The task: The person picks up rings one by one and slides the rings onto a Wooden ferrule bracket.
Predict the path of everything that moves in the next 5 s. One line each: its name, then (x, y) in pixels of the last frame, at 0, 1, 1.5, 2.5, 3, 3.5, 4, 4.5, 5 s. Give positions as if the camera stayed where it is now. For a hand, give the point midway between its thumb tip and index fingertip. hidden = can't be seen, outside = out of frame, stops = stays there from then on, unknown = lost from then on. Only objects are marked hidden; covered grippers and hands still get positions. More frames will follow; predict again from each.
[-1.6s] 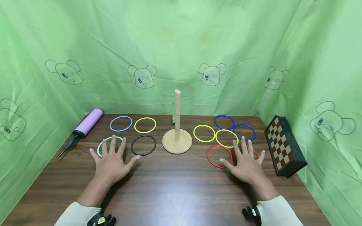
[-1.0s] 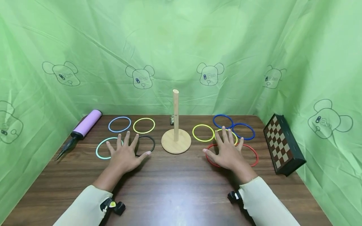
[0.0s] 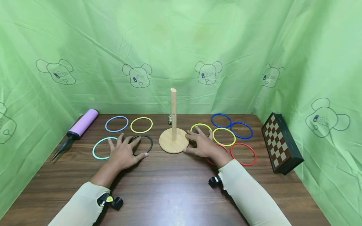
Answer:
black ring: (140, 145) (136, 127) (138, 106) (159, 94) (168, 107) (171, 122) (172, 132) (173, 136) (174, 138)
left hand: (141, 146) (137, 126) (136, 105) (158, 94) (167, 108) (170, 122) (171, 132) (171, 136) (172, 138)

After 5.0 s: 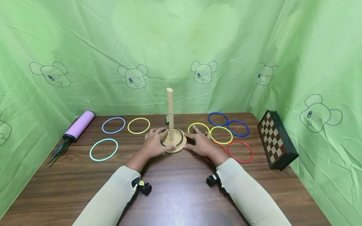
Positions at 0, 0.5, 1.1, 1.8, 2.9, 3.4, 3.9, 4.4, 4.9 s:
left hand: (170, 138) (171, 139) (172, 139) (154, 130) (142, 125) (141, 125) (141, 125) (142, 124) (144, 120)

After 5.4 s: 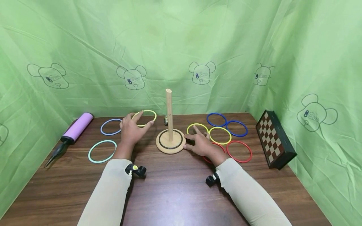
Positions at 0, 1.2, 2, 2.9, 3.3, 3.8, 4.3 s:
pale yellow-green ring: (144, 118) (147, 102) (153, 93) (163, 108) (167, 120) (171, 131) (172, 136)
left hand: (145, 117) (147, 100) (154, 94) (164, 109) (167, 121) (171, 131) (170, 137)

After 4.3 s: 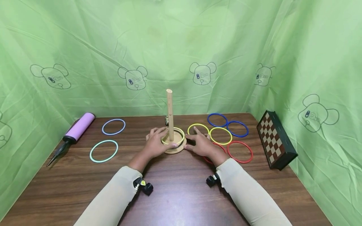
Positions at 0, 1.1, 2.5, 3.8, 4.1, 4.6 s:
left hand: (171, 137) (173, 140) (156, 130) (125, 123) (120, 123) (116, 124)

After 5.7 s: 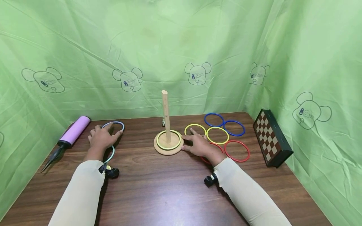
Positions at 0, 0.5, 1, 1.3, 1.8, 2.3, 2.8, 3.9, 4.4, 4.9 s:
light blue ring: (113, 129) (117, 124) (127, 118) (133, 113) (138, 105) (145, 97) (155, 95) (165, 127) (168, 135) (169, 138)
left hand: (114, 126) (118, 123) (129, 118) (134, 114) (139, 106) (147, 98) (157, 97) (165, 129) (166, 136) (167, 139)

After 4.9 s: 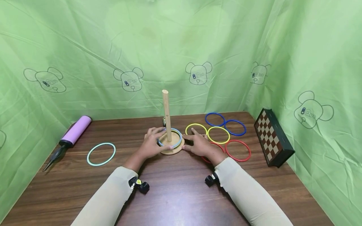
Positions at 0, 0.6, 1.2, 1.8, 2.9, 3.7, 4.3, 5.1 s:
left hand: (168, 139) (168, 139) (167, 139) (159, 140) (123, 145) (104, 149) (103, 151) (107, 147)

